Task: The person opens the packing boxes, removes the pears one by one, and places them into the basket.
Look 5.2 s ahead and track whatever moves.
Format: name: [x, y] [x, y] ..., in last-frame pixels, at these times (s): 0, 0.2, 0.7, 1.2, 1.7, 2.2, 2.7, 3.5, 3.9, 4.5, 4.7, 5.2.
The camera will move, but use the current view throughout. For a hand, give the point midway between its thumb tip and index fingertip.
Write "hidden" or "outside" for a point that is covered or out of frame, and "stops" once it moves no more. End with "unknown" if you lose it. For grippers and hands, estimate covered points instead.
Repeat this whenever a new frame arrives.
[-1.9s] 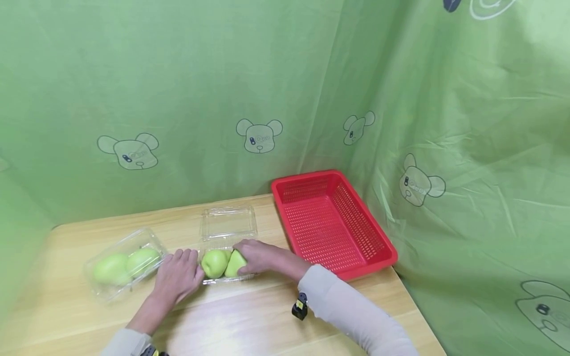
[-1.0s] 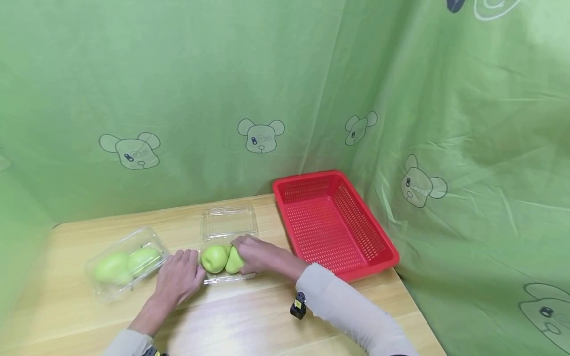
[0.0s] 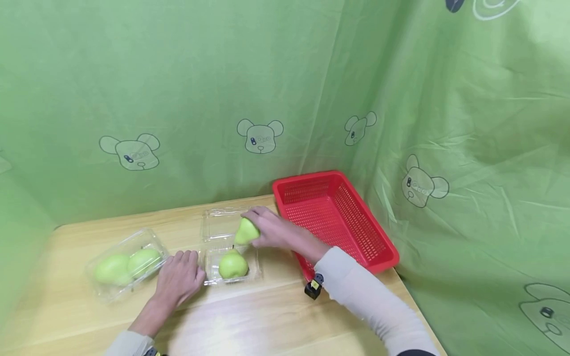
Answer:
small green pear: [248, 231] [250, 224] [263, 207] [281, 200] [295, 195] [302, 197] [299, 202] stops
right hand: [262, 228] [265, 221] [277, 206] [294, 199] [309, 194] [315, 197] [314, 201] [312, 203] [312, 202] [310, 195] [307, 193] [287, 198]

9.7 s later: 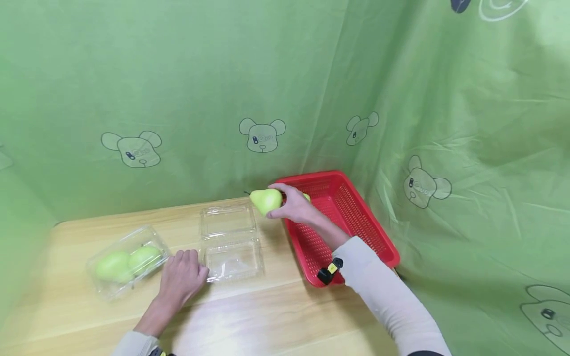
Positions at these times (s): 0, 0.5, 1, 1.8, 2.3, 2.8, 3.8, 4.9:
large green pear with stem: [266, 201] [293, 191] [311, 187] [328, 197] [330, 204] stops
right hand: [282, 201] [308, 190] [326, 188] [342, 197] [343, 203] [343, 206] [338, 195] [306, 200]

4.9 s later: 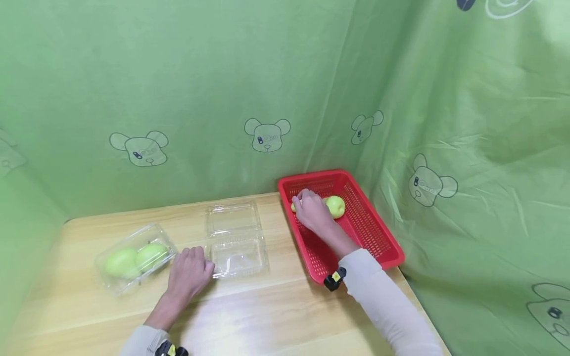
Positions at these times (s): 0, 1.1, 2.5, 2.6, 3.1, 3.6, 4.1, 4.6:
clear plastic clamshell box: [236, 239] [237, 239] [259, 230] [260, 230] [264, 230] stops
left hand: [219, 262] [221, 262] [249, 251] [251, 251] [254, 249] [251, 246] [233, 242] [211, 245]
right hand: [310, 199] [284, 246] [298, 247] [298, 247] [296, 243] [280, 235] [257, 233] [242, 227]

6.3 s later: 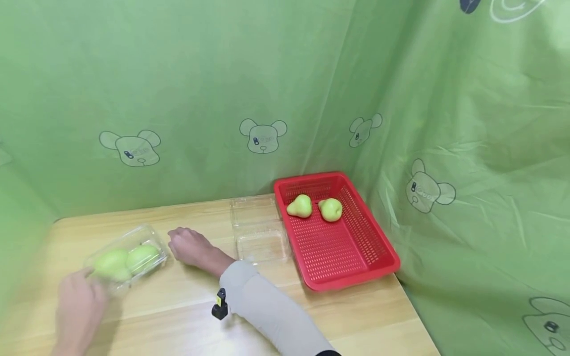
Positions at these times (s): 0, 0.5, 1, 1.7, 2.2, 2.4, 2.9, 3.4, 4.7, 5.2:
clear plastic box of two pears: [127, 260] [127, 260] [125, 261] [126, 262] [138, 262] [143, 263] [156, 265] [168, 267] [174, 267] [175, 265]
left hand: [107, 278] [97, 279] [105, 283] [114, 282] [125, 284] [131, 283] [142, 283] [151, 280] [159, 282] [165, 285]
right hand: [187, 237] [181, 238] [182, 246] [186, 247] [196, 249] [202, 249] [214, 258] [224, 263] [231, 263] [231, 255]

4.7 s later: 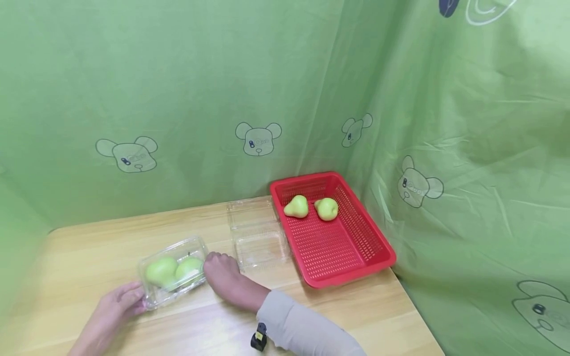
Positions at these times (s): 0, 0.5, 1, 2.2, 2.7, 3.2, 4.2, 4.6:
clear plastic box of two pears: [175, 271] [175, 268] [177, 265] [178, 261] stops
left hand: [159, 286] [166, 289] [172, 287] [178, 283] [183, 281] stops
right hand: [231, 265] [230, 256] [232, 255] [225, 248] [216, 260] [210, 266] [210, 272] [208, 274]

